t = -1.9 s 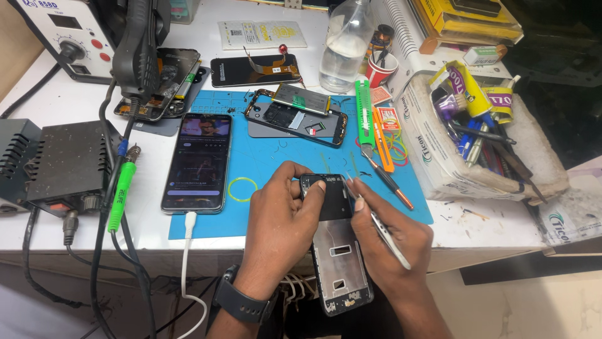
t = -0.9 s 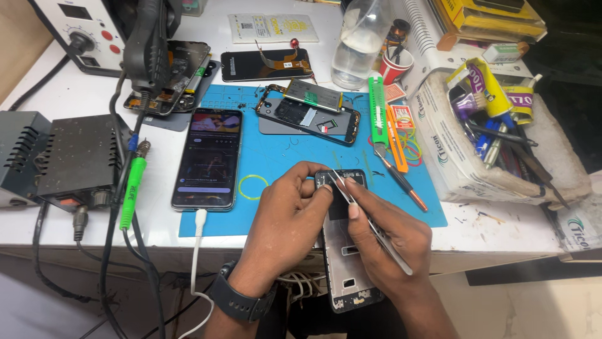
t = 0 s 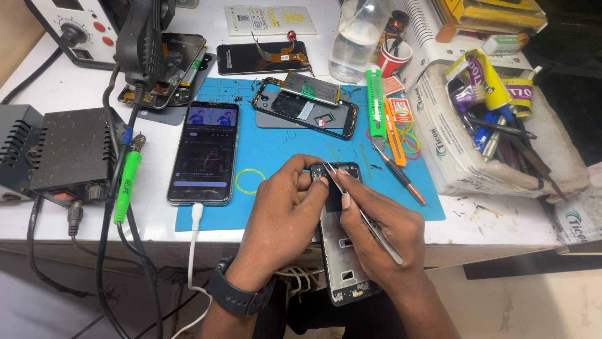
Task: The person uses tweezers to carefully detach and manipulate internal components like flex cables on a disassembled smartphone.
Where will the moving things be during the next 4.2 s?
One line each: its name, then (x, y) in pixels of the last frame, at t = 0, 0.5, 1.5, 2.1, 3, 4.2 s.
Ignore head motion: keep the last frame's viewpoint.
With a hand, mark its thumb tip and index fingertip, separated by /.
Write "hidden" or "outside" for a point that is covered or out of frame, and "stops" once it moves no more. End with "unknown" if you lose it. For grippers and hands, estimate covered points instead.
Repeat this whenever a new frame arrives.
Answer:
metal tweezers: (364, 215) (366, 214) (369, 214) (370, 217) (401, 156) (371, 148)
right hand: (345, 202)/(344, 173) (347, 202)/(346, 172) (350, 202)/(349, 172) (352, 202)/(349, 173) (380, 150)/(386, 139) (352, 162)/(355, 157)

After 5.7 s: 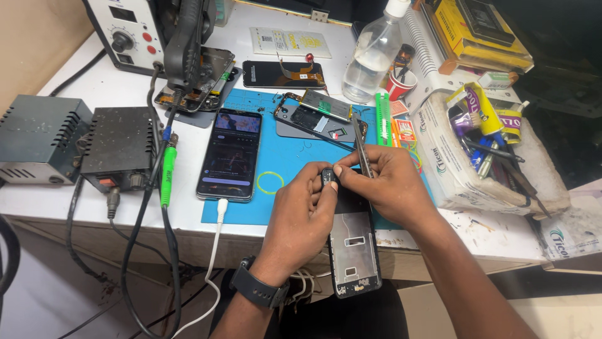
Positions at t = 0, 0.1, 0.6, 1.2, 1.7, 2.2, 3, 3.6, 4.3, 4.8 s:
metal tweezers: (361, 151) (363, 150) (394, 172) (377, 210) (374, 209) (377, 211) (376, 213) (375, 214) (445, 179) (371, 167)
right hand: (340, 171)/(340, 173) (341, 170)/(340, 172) (383, 179)/(381, 164) (355, 196)/(356, 173) (352, 194)/(352, 173) (355, 195)/(355, 175) (353, 197)/(353, 177) (353, 197)/(354, 177) (395, 157)/(393, 155) (346, 179)/(342, 164)

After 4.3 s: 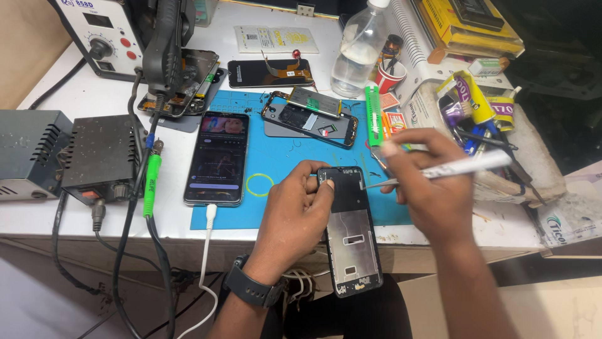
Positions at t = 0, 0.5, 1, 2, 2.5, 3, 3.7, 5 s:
metal tweezers: (437, 172) (362, 164) (390, 160) (405, 189) (418, 175) (409, 157) (404, 155) (389, 154)
right hand: (386, 153)/(384, 151) (338, 177)/(334, 162) (364, 153)/(366, 141) (382, 177)/(377, 153) (398, 159)/(430, 151) (378, 156)/(402, 147) (375, 154)/(398, 147) (376, 154)/(394, 145)

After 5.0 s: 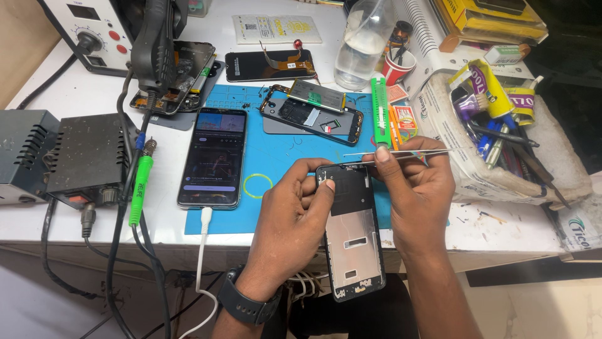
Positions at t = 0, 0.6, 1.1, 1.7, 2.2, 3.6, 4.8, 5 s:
black and silver phone midframe: (350, 233) (351, 232) (350, 232) (351, 232) (351, 233) (353, 209) (351, 205) (349, 202)
metal tweezers: (397, 153) (398, 153) (399, 153) (402, 153) (410, 154) (426, 155) (437, 182) (450, 231)
left hand: (330, 183)/(333, 171) (331, 183)/(335, 173) (331, 183)/(337, 172) (331, 184)/(335, 172) (331, 184)/(335, 173) (320, 167)/(317, 153) (322, 180)/(310, 152) (318, 178)/(303, 150)
right hand: (383, 153)/(402, 143) (385, 153)/(405, 141) (385, 152)/(406, 142) (386, 152)/(404, 143) (392, 154)/(410, 145) (408, 151)/(420, 145) (415, 167)/(424, 164) (427, 214)/(449, 215)

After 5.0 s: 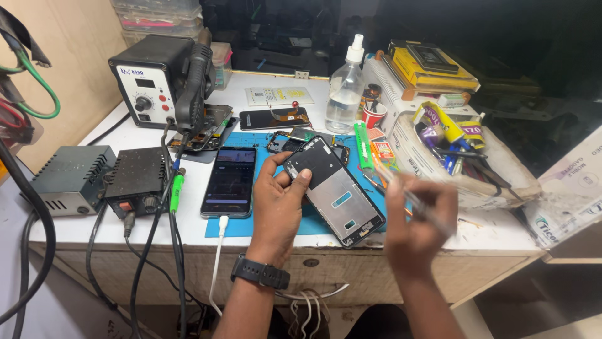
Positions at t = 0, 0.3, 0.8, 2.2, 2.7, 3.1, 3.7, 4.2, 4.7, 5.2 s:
metal tweezers: (413, 200) (356, 243) (368, 242) (345, 240) (378, 267) (370, 255) (350, 234) (405, 256) (424, 234) (410, 228)
right hand: (393, 189)/(409, 187) (341, 229)/(345, 220) (353, 228)/(354, 216) (331, 229)/(330, 214) (360, 256)/(361, 239) (352, 246)/(353, 228) (333, 228)/(336, 210) (383, 250)/(382, 234) (400, 223)/(405, 212) (389, 219)/(394, 209)

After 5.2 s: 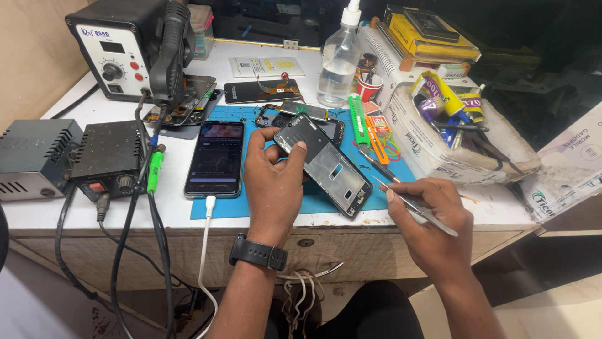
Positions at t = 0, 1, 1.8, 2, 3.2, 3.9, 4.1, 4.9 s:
black and silver phone midframe: (325, 166) (330, 175) (328, 175) (327, 177) (284, 187) (292, 183) (334, 189) (327, 172)
metal tweezers: (416, 207) (361, 131) (355, 152) (355, 153) (350, 159) stops
left hand: (301, 144)/(285, 131) (308, 150)/(294, 138) (301, 144)/(290, 133) (300, 145)/(291, 140) (250, 159)/(245, 162) (280, 168)/(252, 152) (316, 167)/(287, 158) (296, 150)/(259, 136)
right hand: (391, 198)/(396, 187) (334, 125)/(343, 120) (345, 156)/(351, 152) (346, 155)/(350, 148) (401, 110)/(400, 121) (393, 113)/(394, 119) (389, 119)/(391, 121) (287, 55)/(283, 38)

